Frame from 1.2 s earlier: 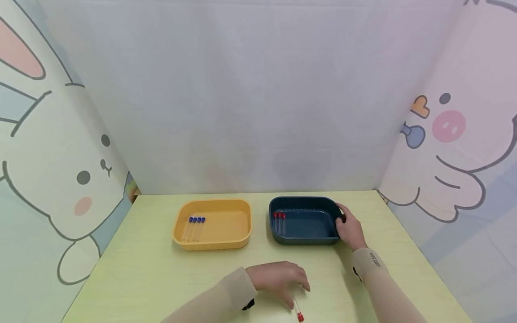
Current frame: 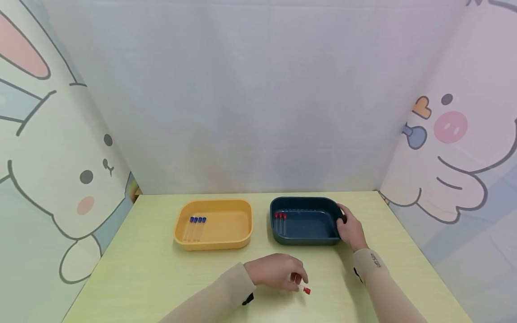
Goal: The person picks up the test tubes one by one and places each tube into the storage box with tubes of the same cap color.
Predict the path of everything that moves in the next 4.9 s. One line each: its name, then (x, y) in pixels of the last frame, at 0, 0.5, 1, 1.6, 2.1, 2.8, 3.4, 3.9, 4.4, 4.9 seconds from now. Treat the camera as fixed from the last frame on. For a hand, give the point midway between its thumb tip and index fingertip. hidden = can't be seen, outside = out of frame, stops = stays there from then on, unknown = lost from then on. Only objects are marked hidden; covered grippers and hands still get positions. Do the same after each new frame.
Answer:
clear test tube with red cap: (294, 285) (297, 257) (298, 230) (296, 215) (294, 210) (293, 216) (291, 220) (291, 222) (290, 225) hidden
left hand: (304, 292) (308, 263) (306, 232) (305, 217) (303, 208) (299, 213) (297, 218) (295, 221) (295, 219) (298, 225)

